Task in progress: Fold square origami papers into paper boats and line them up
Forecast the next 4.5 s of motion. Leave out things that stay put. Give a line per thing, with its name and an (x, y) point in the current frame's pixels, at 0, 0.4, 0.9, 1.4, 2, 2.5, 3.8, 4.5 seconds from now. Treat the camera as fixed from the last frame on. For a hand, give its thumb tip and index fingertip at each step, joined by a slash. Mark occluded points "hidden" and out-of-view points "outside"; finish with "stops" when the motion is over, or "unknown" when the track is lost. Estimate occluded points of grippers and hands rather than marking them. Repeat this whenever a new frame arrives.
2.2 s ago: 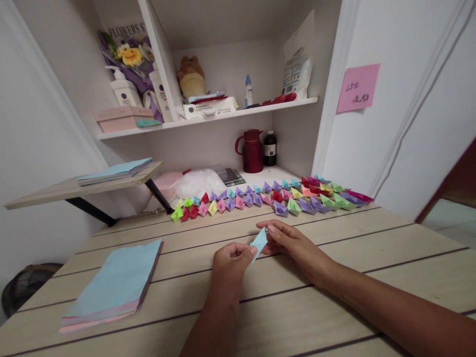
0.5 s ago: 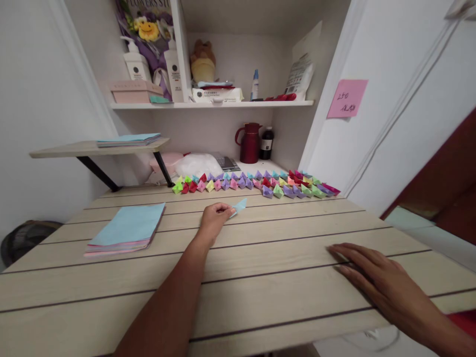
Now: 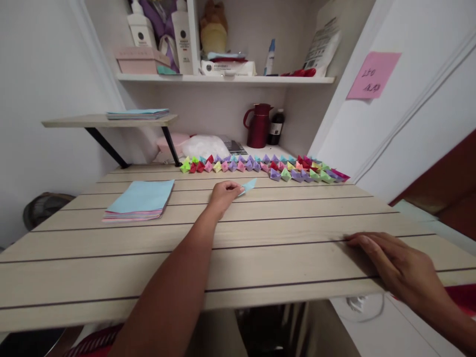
light blue origami boat: (248, 186) (247, 186) (248, 187) (245, 183) (249, 184) (255, 185) (248, 185) (251, 196)
left hand: (246, 190)/(242, 190) (245, 189)/(242, 191) (245, 190)/(242, 192) (245, 187)/(242, 190) (247, 188)/(243, 192) (254, 189)/(249, 193) (246, 189)/(244, 194) (246, 206)/(251, 190)
right hand: (362, 244)/(351, 246) (362, 243)/(354, 246) (355, 243)/(350, 241) (347, 238)/(342, 237) (282, 205)/(279, 201) (256, 182)/(258, 194) (257, 189)/(252, 182) (264, 200)/(259, 192)

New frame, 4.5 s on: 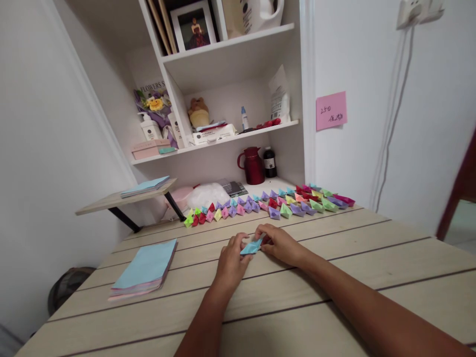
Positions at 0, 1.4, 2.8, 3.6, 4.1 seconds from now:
left hand: (248, 260)/(250, 240) (262, 266)/(264, 261) (252, 260)/(256, 254) (252, 259)/(257, 255) (253, 259)/(260, 257)
right hand: (266, 249)/(258, 242) (258, 242)/(260, 248) (264, 240)/(259, 237) (263, 249)/(261, 254) (262, 248)/(262, 254)

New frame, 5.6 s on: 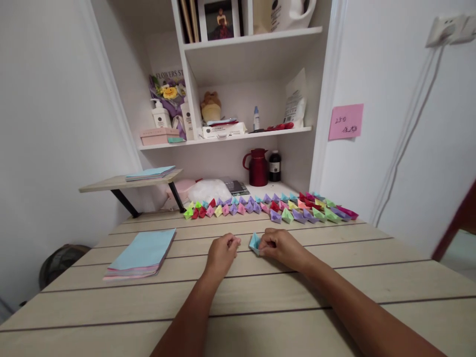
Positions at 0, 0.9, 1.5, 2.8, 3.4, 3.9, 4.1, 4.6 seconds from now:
light blue origami boat: (255, 244) (264, 215) (265, 217) stops
left hand: (240, 242)/(240, 250) (236, 233)/(238, 241) (236, 234)/(238, 241) (231, 235)/(234, 242) (159, 252)/(158, 249) (156, 271)/(164, 251) (155, 273)/(163, 250) (154, 279)/(163, 250)
right hand: (261, 252)/(261, 254) (271, 218)/(270, 220) (271, 219)/(270, 220) (238, 250)/(232, 251) (238, 253)/(231, 250) stops

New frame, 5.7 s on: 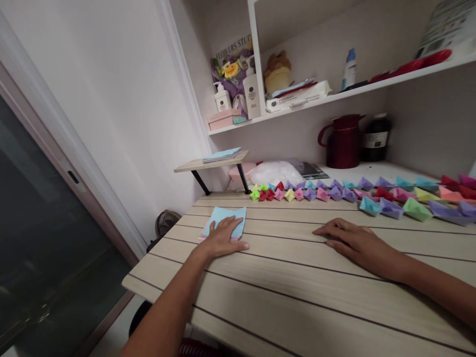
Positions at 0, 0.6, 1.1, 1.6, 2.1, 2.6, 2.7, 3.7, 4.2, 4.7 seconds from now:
light blue square origami sheet: (227, 219) (227, 219) (230, 216) (230, 216) (230, 216) (232, 218) (232, 219) (231, 218) (232, 218) (216, 214)
left hand: (248, 248)/(243, 221) (238, 233)/(234, 217) (231, 230)/(233, 221) (230, 227)/(227, 212) (220, 234)/(235, 220) (224, 227)/(232, 219) (225, 227)/(232, 219) (231, 225)/(234, 224) (236, 233)/(235, 224) (202, 218)/(203, 217)

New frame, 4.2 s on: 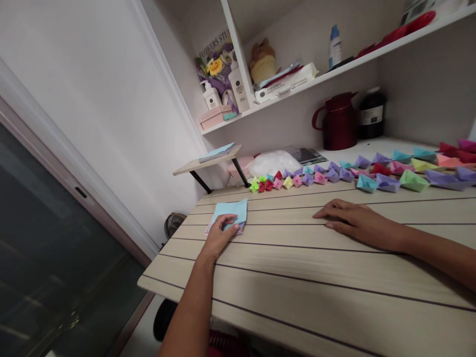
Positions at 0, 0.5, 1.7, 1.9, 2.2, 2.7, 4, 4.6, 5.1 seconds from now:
light blue square origami sheet: (230, 212) (215, 210) (319, 212) (329, 218) (334, 213) (355, 215) (325, 202) (326, 205) (316, 204)
left hand: (238, 226)/(236, 218) (204, 216)/(205, 215) (294, 197)/(296, 197) (310, 199)/(308, 203) (310, 198)/(304, 196) (324, 204)/(303, 187) (306, 200)/(303, 198) (303, 201)/(303, 200) (308, 201)/(309, 196)
right hand: (326, 224)/(314, 220) (326, 223)/(315, 220) (343, 191)/(325, 189) (330, 210)/(327, 182) (341, 201)/(337, 186) (356, 189)/(363, 168) (351, 208)/(349, 196) (354, 213)/(338, 202) (352, 215)/(335, 216)

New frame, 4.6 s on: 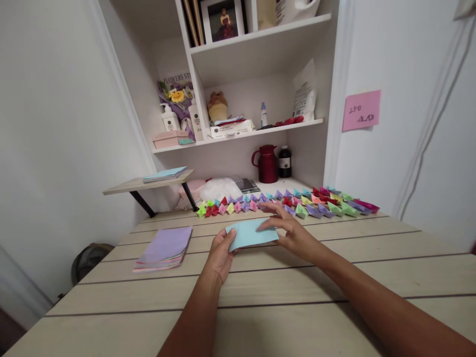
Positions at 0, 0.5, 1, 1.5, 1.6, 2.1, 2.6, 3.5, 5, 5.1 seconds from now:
light blue square origami sheet: (251, 233) (245, 232) (245, 233) (247, 232) (247, 232) (247, 233) (252, 235) (276, 230) (251, 233) (253, 233)
left hand: (236, 230)/(238, 228) (239, 229)/(242, 224) (244, 231)/(247, 228) (254, 238)/(252, 232) (256, 239)/(252, 234) (256, 239)/(252, 239) (261, 245)/(258, 246) (242, 226)/(263, 244) (252, 236)/(258, 241) (256, 240)/(259, 242)
right hand: (268, 239)/(258, 231) (268, 241)/(256, 242) (261, 238)/(266, 236) (262, 232)/(269, 225) (262, 234)/(265, 221) (272, 219)/(272, 211) (263, 241)/(265, 239) (268, 226)/(265, 225) (261, 239)/(266, 236) (262, 239)/(267, 235)

